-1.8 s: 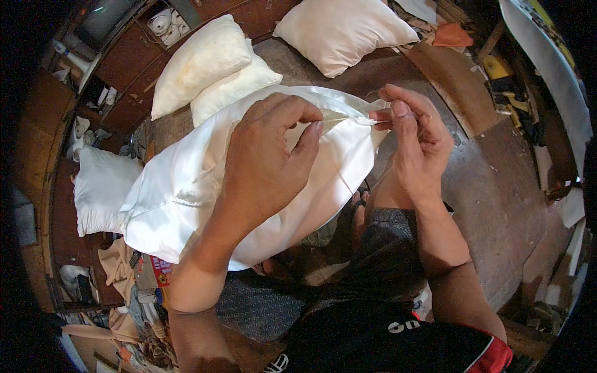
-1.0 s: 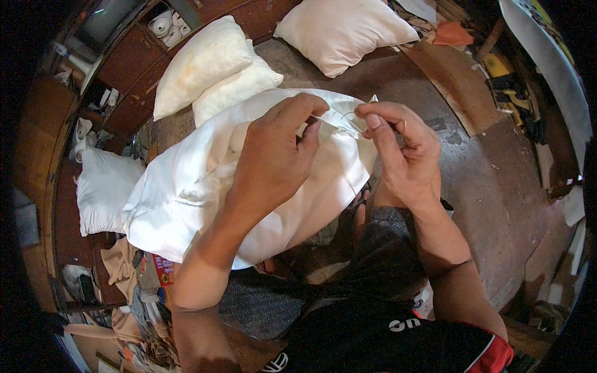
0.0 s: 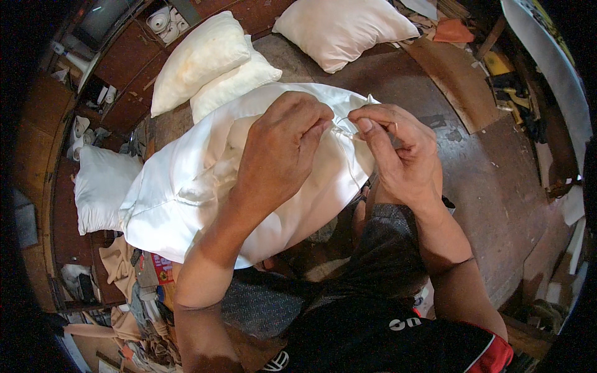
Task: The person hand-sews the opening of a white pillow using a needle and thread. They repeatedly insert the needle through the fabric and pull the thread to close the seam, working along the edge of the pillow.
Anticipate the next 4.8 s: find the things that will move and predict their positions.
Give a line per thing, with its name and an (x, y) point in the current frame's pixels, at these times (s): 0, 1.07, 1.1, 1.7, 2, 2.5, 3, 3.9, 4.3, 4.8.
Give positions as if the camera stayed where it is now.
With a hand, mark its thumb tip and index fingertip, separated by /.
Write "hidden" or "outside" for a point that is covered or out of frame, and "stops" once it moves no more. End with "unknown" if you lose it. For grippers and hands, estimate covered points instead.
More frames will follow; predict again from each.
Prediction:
white satin pillow with open seam: (247, 173) (247, 175) (246, 176) (247, 176) (245, 178) (245, 179) (246, 179) (247, 177) (248, 177) (257, 163)
sewing needle with thread: (341, 119) (355, 113) (353, 114) (344, 127) (344, 128) (346, 126) (346, 123) (332, 108) (337, 112) (191, 169)
left hand: (324, 124)/(325, 117) (335, 142)/(329, 128) (334, 143)/(329, 130) (330, 141)/(326, 132) (331, 139)/(329, 131) (331, 136)/(330, 130) (329, 132)/(326, 127) (309, 125)/(304, 125) (313, 128)/(308, 126) (183, 181)/(182, 178)
right hand: (366, 123)/(359, 117) (374, 103)/(361, 101) (372, 104)/(360, 102) (362, 119)/(353, 115) (364, 117)/(355, 115) (367, 111)/(355, 112) (365, 111)/(351, 113) (391, 116)/(368, 91) (361, 129)/(356, 112) (386, 109)/(388, 105)

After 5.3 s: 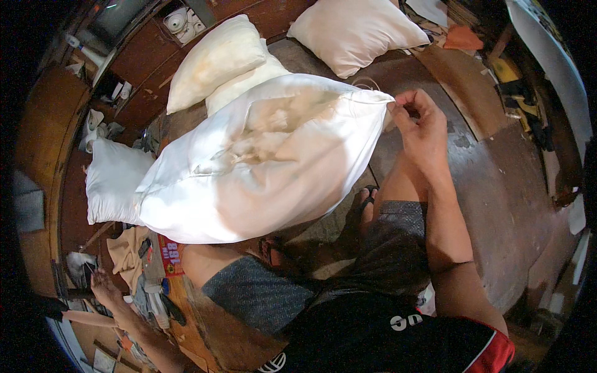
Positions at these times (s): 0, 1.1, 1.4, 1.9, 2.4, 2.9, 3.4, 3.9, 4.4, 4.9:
sewing needle with thread: (91, 269) (279, 216) (372, 92) (345, 95) (343, 104) (340, 109) (339, 111) (334, 115) (347, 108) (346, 112)
left hand: (94, 277)/(96, 273) (263, 221)/(255, 212) (298, 139)/(299, 120) (322, 113)/(325, 104) (323, 120)/(325, 109) (321, 122)/(322, 110) (323, 120)/(323, 109) (325, 116)/(324, 107) (335, 131)/(328, 123) (329, 131)/(326, 129)
right hand: (394, 106)/(397, 104) (303, 230)/(292, 212) (383, 100)/(376, 91) (360, 94)/(353, 91) (362, 101)/(356, 97) (359, 110)/(353, 105) (357, 112)/(351, 106) (350, 114)/(345, 110) (363, 97)/(355, 99) (358, 104)/(350, 108)

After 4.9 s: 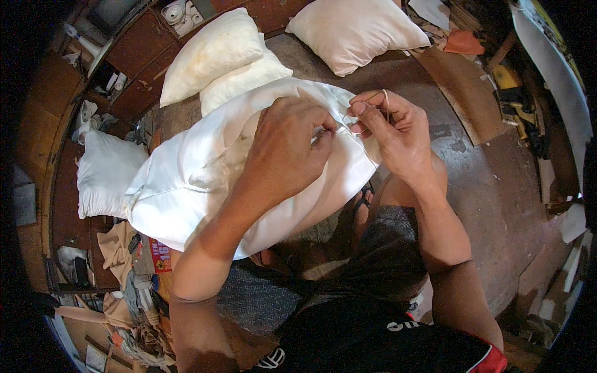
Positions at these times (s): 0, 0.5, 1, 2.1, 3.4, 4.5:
left hand: (327, 133)/(324, 130) (323, 129)/(323, 125) (335, 137)/(336, 125) (334, 133)/(330, 129) (338, 129)/(338, 122) (337, 128)/(336, 121)
right hand: (359, 106)/(351, 109) (365, 102)/(355, 105) (371, 99)/(361, 102) (363, 106)/(356, 110) (366, 105)/(357, 106) (364, 110)/(355, 114)

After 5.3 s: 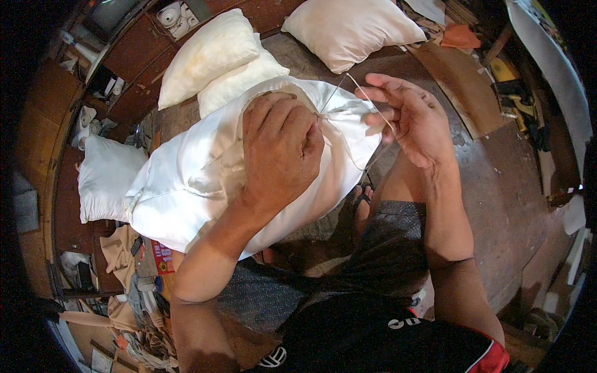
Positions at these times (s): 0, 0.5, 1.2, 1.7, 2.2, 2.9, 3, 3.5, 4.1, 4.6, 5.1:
sewing needle with thread: (328, 100) (266, 141) (80, 279) (89, 301) (265, 218) (356, 93) (358, 95) (349, 106) (344, 105) stops
left hand: (315, 125)/(313, 119) (256, 145)/(255, 135) (75, 288)/(78, 283) (89, 307)/(91, 300) (247, 224)/(239, 216) (331, 120)/(322, 106) (333, 121)/(327, 103) (329, 118)/(329, 106) stops
right hand: (387, 93)/(367, 81) (385, 106)/(380, 102) (392, 97)/(385, 92) (410, 93)/(403, 78) (296, 246)/(274, 222) (369, 94)/(363, 90) (371, 95)/(364, 91) (367, 104)/(363, 99) (369, 109)/(364, 104) (367, 111)/(360, 106) (367, 111)/(360, 107)

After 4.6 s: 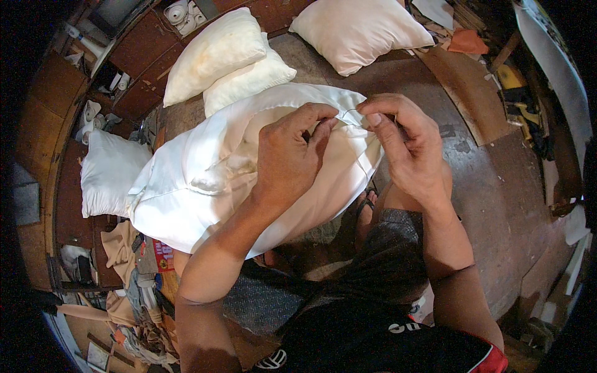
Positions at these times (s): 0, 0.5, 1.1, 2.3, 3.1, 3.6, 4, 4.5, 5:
sewing needle with thread: (349, 111) (348, 113) (344, 122) (353, 119) (354, 120) (352, 121) (348, 121) (338, 108) (273, 144)
left hand: (330, 122)/(331, 113) (331, 122)/(332, 113) (330, 123)/(332, 114) (336, 135)/(333, 129) (337, 131)/(335, 125) (340, 130)/(337, 125) (337, 130)/(328, 126) (318, 126)/(315, 126) (258, 152)/(257, 149)
right hand: (375, 116)/(368, 112) (374, 117)/(368, 113) (367, 124)/(359, 119) (374, 115)/(365, 112) (376, 108)/(366, 109) (372, 110)/(361, 111) (371, 108)/(360, 108) (389, 117)/(367, 94) (382, 121)/(378, 111)

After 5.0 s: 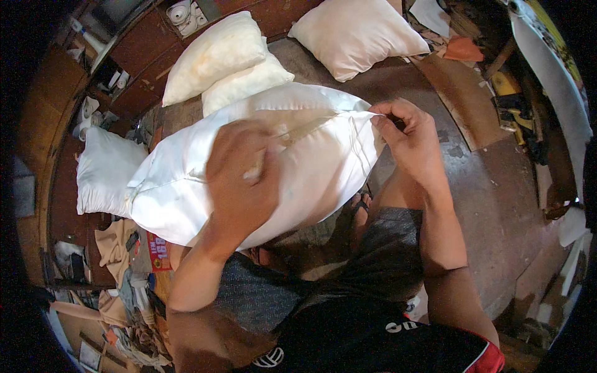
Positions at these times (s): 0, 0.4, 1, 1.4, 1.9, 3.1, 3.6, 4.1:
sewing needle with thread: (278, 137) (68, 225) (106, 312) (107, 311) (237, 265) (401, 93) (339, 109) (340, 112)
left hand: (263, 144)/(263, 141) (67, 242)/(67, 233) (86, 299)/(89, 296) (90, 297)/(94, 296) (222, 280)/(215, 276) (332, 124)/(327, 99) (325, 123)/(324, 113) (319, 127)/(321, 116)
right hand: (380, 121)/(376, 112) (386, 111)/(383, 104) (383, 109)/(379, 103) (393, 107)/(386, 98) (322, 241)/(309, 216) (397, 109)/(397, 84) (366, 107)/(360, 98) (362, 113)/(356, 107)

